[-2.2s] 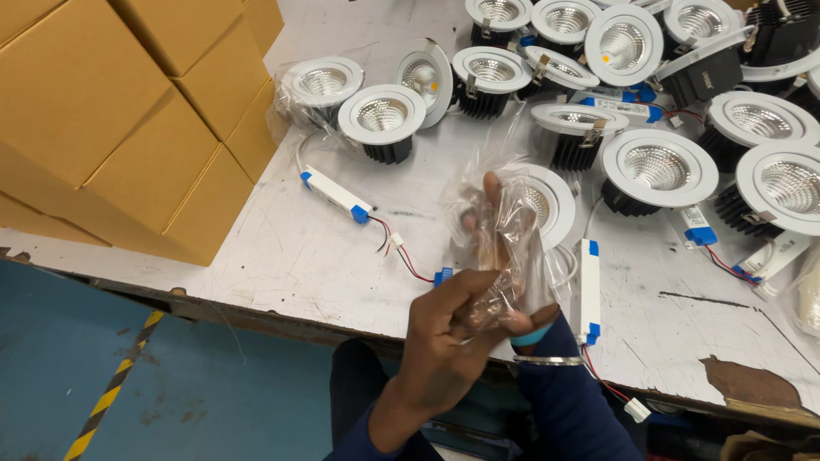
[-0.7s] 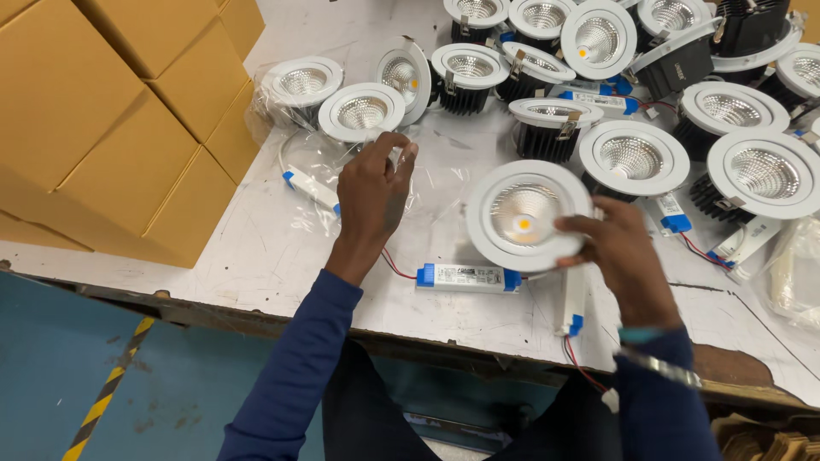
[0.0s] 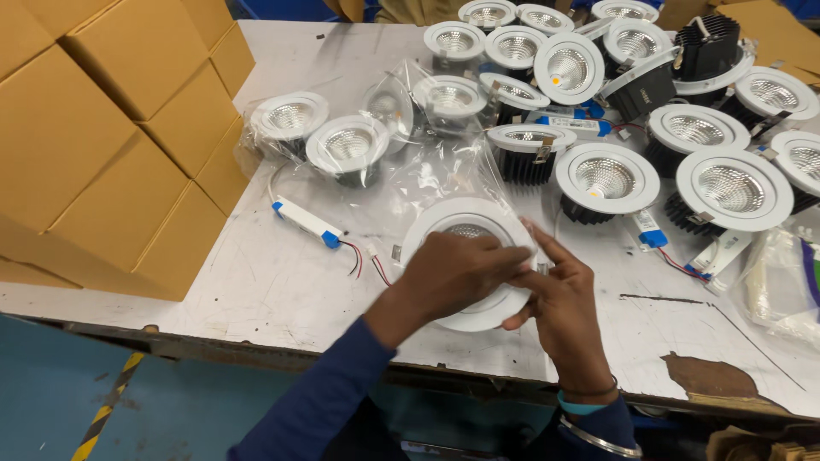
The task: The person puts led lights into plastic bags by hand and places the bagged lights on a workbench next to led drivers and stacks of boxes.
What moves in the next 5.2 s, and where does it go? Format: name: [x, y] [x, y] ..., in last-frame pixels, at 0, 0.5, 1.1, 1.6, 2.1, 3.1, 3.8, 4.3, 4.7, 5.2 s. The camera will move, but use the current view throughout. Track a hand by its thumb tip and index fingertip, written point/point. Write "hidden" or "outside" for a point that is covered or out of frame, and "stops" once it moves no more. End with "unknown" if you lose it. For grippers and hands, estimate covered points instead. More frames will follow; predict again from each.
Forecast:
white round LED downlight: [468, 262] [493, 228] [493, 242] [480, 239] [529, 210] [509, 219] [509, 214] [413, 228] [366, 233] [284, 213]
clear plastic bag: [442, 160] [512, 160] [507, 164] [467, 181] [527, 154] [489, 174] [501, 217] [412, 233] [366, 245] [285, 222]
white and blue LED driver: [450, 297] [450, 297] [450, 297] [450, 297] [438, 286] [440, 281] [320, 272] stops
left hand: [516, 274]/[524, 253] [429, 281]/[390, 247] [459, 212]/[454, 193] [420, 246]/[416, 242] [423, 253]/[429, 248] [448, 222]/[441, 207] [502, 325]/[478, 286] [417, 262]/[413, 255] [383, 262]/[297, 244] [299, 252]/[247, 224]
right hand: [517, 273]/[527, 225] [541, 256]/[531, 252] [540, 257]/[519, 257] [528, 267]/[500, 261] [542, 259]/[517, 238] [535, 260]/[508, 251] [516, 247]/[504, 237] [426, 248]/[428, 254] [390, 273]/[414, 249] [321, 254]/[326, 234]

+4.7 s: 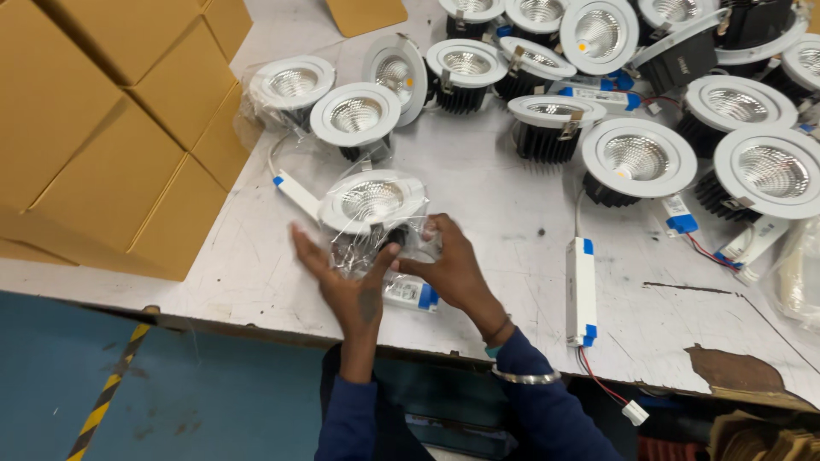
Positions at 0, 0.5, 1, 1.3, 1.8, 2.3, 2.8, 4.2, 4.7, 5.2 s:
white round LED downlight: [372, 211] [279, 188] [270, 152] [273, 128] [267, 143] stops
clear plastic bag: [372, 224] [277, 198] [270, 162] [272, 137] [267, 152] stops
white round LED downlight: [356, 119] [356, 119] [356, 119] [372, 105] [456, 231] [517, 264] [524, 251] [518, 248] [526, 248] [526, 248]
white and blue LED driver: hidden hidden hidden hidden [376, 159] [385, 196] stops
clear plastic bag: hidden hidden hidden hidden hidden hidden hidden outside outside [693, 264]
left hand: [391, 244]/[298, 224] [300, 232]/[242, 202] [328, 201]/[304, 191] [324, 163]/[300, 152] [436, 270]/[402, 205] [508, 311]/[458, 230] [512, 300]/[463, 219] [508, 297]/[461, 220] [510, 304]/[458, 226] [587, 295]/[568, 293]
right hand: [399, 255]/[424, 231] [323, 232]/[328, 211] [332, 168]/[320, 164] [399, 146]/[381, 123] [499, 281]/[470, 252] [610, 319]/[587, 280] [791, 291]/[797, 295] outside outside outside

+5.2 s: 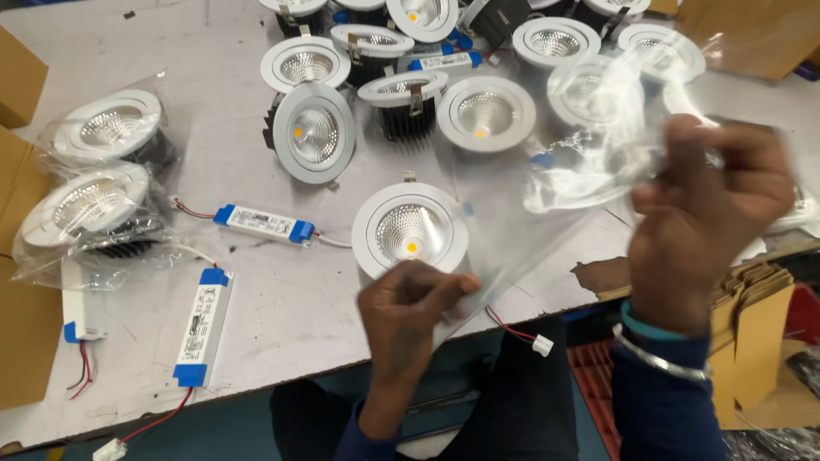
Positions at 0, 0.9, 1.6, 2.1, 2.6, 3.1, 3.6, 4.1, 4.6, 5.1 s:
clear plastic bag: [538, 218] [282, 314] [301, 289] [313, 303] [381, 318] [335, 272] [313, 350] [313, 343] [393, 301] [260, 305]
clear plastic bag: [628, 115] [546, 167] [528, 220] [528, 220] [528, 220] [528, 220] [563, 186] [588, 175] [545, 237] [545, 237]
left hand: [465, 273]/[452, 274] [203, 330]/[205, 303] [352, 314]/[348, 288] [276, 291]/[310, 302] [301, 302]/[301, 294] [237, 315]/[214, 299] [217, 313]/[215, 304] [224, 332]/[214, 320] [378, 291]/[359, 291] [178, 302]/[155, 302]
right hand: [680, 128]/[675, 154] [543, 221]/[565, 170] [361, 357]/[360, 318] [369, 337]/[363, 324] [456, 233]/[472, 240] [471, 295]/[467, 262] [532, 197]/[535, 173] [523, 153]/[531, 118] [434, 271]/[437, 219] [467, 261]/[475, 227]

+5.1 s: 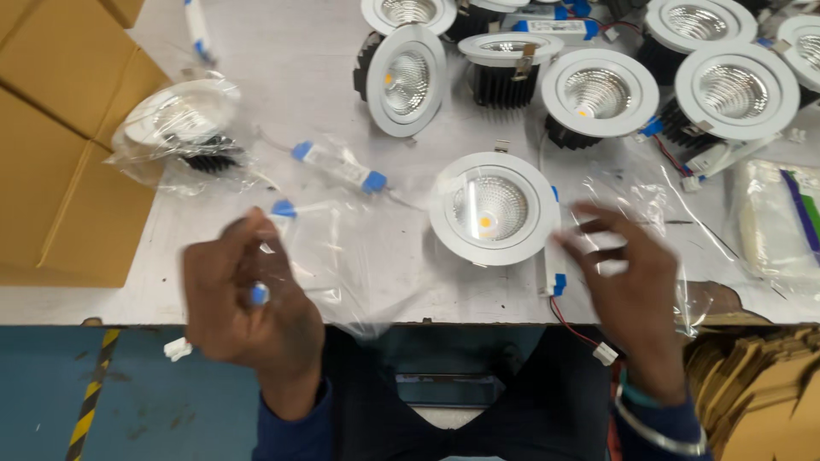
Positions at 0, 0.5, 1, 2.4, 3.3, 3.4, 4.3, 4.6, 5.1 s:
white round LED downlight: [493, 209] [513, 233] [573, 281] [448, 169] [448, 174] [446, 176] [418, 180] [371, 181] [345, 198]
white and blue LED driver: [338, 166] [338, 166] [415, 217] [451, 233] stops
clear plastic bag: [346, 243] [387, 183] [419, 152] [408, 66] [399, 104] [392, 103] [399, 128] [348, 118] [327, 155]
left hand: [271, 223]/[252, 218] [371, 172]/[361, 144] [378, 137]/[370, 117] [382, 171]/[352, 142] [385, 199]/[378, 188] [385, 208]/[378, 196] [382, 251]/[335, 222] [352, 226]/[329, 221] [291, 234]/[285, 238]
right hand: [552, 244]/[568, 209] [533, 235]/[538, 185] [611, 289]/[602, 205] [492, 155]/[478, 148] [494, 168]/[476, 173] [493, 169]/[475, 175] [467, 184]/[443, 172] [418, 178]/[395, 174] [376, 194]/[396, 188]

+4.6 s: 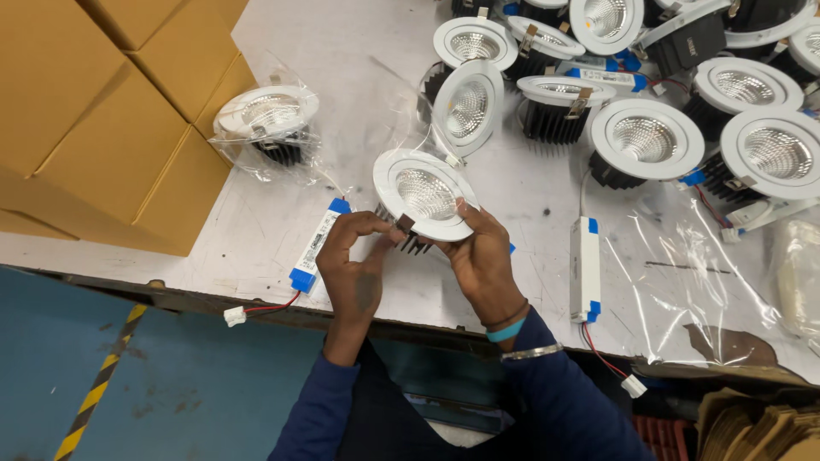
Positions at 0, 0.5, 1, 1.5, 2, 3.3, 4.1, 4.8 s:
white round LED downlight: [423, 199] [389, 212] [381, 211] [399, 212] [395, 191] [357, 151] [354, 159] [372, 148]
white and blue LED driver: [499, 249] [499, 249] [499, 249] [499, 249] [499, 249] hidden [425, 220] [429, 195]
clear plastic bag: [416, 141] [383, 171] [371, 172] [396, 155] [388, 169] [351, 127] [353, 162] [375, 164]
left hand: [403, 234]/[385, 225] [345, 233]/[338, 236] [356, 249]/[348, 253] [413, 248]/[389, 214] [414, 202]/[333, 175] [353, 201]/[312, 194] [341, 219]/[321, 200] [389, 209]/[383, 200]
right hand: [467, 202]/[444, 196] [425, 211]/[441, 210] [430, 199]/[435, 208] [458, 232]/[464, 230] [426, 232]/[454, 205] [401, 224]/[411, 161] [385, 237]/[441, 144] [413, 180]/[422, 142]

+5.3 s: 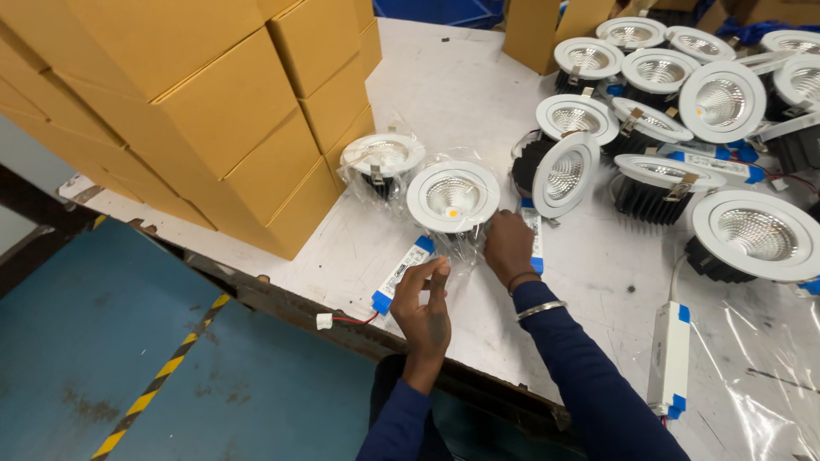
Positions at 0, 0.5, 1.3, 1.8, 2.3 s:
white round LED downlight: [452, 201] [461, 168] [482, 126] [480, 136] [480, 136]
white and blue LED driver: [532, 237] [532, 237] [470, 178] [466, 190] [466, 190]
clear plastic bag: [452, 214] [460, 174] [480, 130] [481, 140] [481, 140]
clear plastic bag: [762, 365] [762, 365] [762, 365] [762, 365] [774, 394]
white round LED downlight: [561, 174] [561, 174] [561, 174] [557, 211] [598, 325]
left hand: [445, 264]/[441, 258] [465, 225]/[458, 213] [485, 186]/[485, 164] [539, 230]/[534, 206] [569, 336]/[560, 327]
right hand: [491, 232]/[491, 224] [517, 286]/[522, 254] [499, 310]/[505, 286] [592, 352]/[597, 344] [775, 449]/[779, 446]

